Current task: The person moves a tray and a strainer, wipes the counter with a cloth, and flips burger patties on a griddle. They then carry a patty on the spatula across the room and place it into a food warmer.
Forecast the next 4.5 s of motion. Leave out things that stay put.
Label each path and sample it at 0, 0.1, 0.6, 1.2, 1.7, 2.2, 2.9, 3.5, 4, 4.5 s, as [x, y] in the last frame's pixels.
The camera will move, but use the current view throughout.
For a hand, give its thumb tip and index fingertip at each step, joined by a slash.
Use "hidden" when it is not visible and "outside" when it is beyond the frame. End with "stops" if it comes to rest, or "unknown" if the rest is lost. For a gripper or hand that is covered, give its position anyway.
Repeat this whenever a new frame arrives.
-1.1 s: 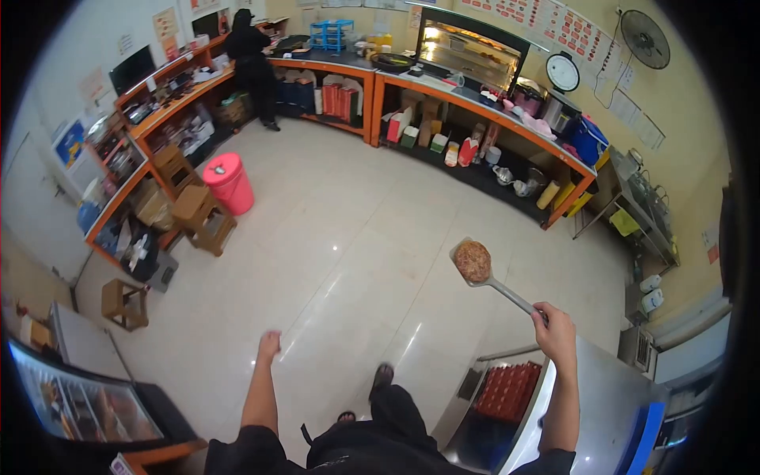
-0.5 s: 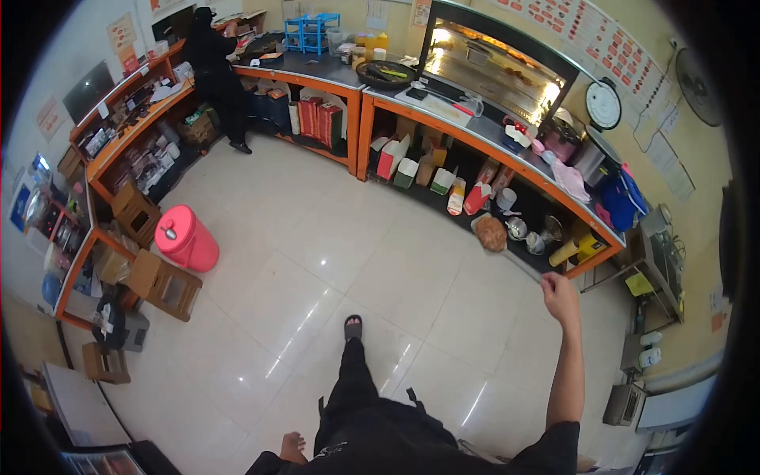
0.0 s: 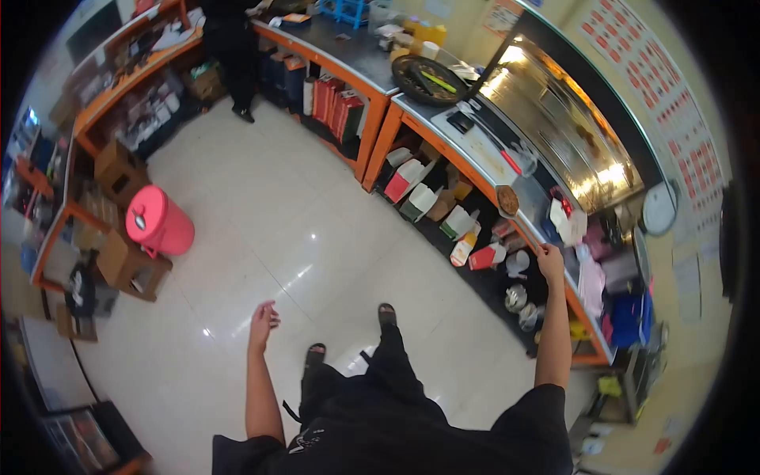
brown burger patty: [507, 201] [504, 181] [497, 154] [488, 156] hidden hidden hidden hidden hidden hidden
metal slotted spatula: [522, 226] [519, 201] [516, 162] [535, 167] [132, 453] hidden hidden hidden hidden hidden
left hand: [269, 306]/[274, 303] [283, 298]/[286, 295] [339, 348]/[341, 349] [351, 429]/[351, 427] outside outside outside outside outside outside
right hand: [540, 245]/[541, 246] [536, 217]/[537, 218] [534, 164]/[537, 165] [551, 174]/[549, 173] [146, 454]/[140, 444] unknown

